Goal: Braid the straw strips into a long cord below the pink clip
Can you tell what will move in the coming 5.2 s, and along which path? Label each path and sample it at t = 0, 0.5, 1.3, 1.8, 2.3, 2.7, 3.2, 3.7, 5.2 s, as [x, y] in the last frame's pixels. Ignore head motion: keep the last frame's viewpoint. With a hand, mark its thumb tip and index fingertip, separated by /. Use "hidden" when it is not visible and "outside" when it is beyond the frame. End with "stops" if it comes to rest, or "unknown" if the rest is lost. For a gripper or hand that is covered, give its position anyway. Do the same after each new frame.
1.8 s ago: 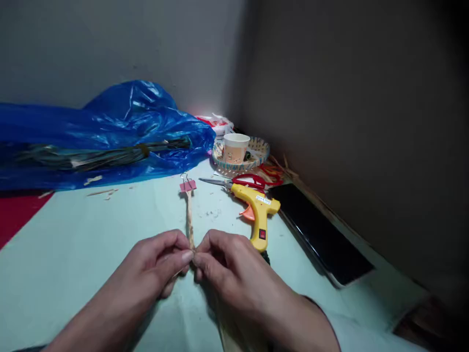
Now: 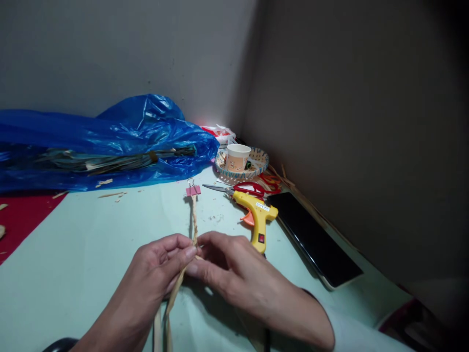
left hand: [204, 248]/[199, 259] [199, 253]/[192, 240] [185, 255]/[189, 270] [194, 275]/[199, 295] [191, 250]/[192, 250] [211, 255]/[204, 260] [205, 255]/[194, 274] [205, 257]/[201, 270] [191, 273]/[191, 294]
right hand: [195, 257]/[196, 266] [193, 256]/[198, 278] [197, 255]/[197, 285] [197, 251]/[199, 284] [199, 250]/[202, 274] [198, 253]/[196, 262] [208, 263]/[208, 266] [201, 302]/[188, 291] [201, 261]/[206, 293]

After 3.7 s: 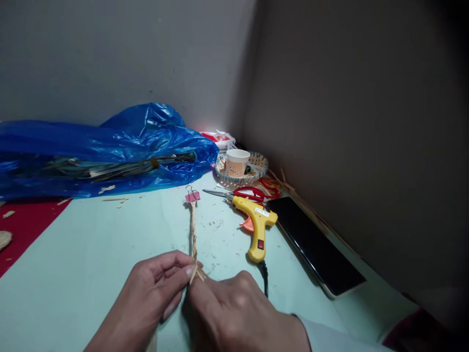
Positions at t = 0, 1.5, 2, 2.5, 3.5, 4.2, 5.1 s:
braided straw strips: [194, 250] [196, 253] [192, 252] [194, 253] [194, 251] [190, 259] [192, 256]
left hand: [203, 264]/[200, 278] [190, 280]/[189, 302] unknown
right hand: [199, 311]/[187, 299] [199, 268]/[204, 301] [196, 272]/[213, 301] [199, 268]/[204, 307] [209, 298]/[201, 310] [194, 278]/[190, 287] [195, 276]/[198, 296]

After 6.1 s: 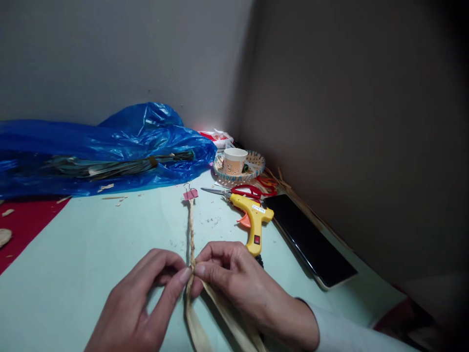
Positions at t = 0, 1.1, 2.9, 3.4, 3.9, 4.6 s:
right hand: [190, 268]/[196, 280] [194, 300]/[194, 320] [198, 277]/[196, 294] [192, 278]/[193, 303] [190, 279]/[189, 297] [205, 285]/[212, 306]

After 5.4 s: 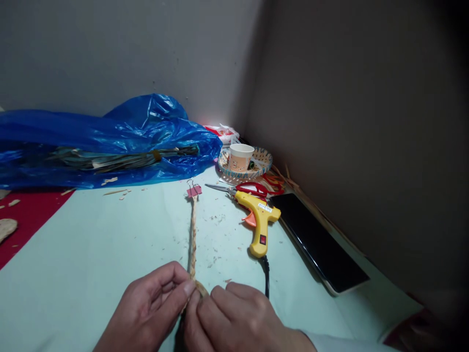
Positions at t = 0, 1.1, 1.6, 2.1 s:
right hand: [190, 310]/[192, 320] [202, 282]/[194, 298] [197, 285]/[190, 304] [194, 280]/[193, 306]

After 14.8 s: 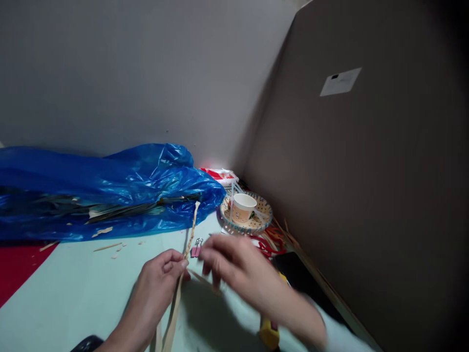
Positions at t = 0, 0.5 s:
left hand: [192, 260]/[187, 268] [189, 268]/[183, 282]

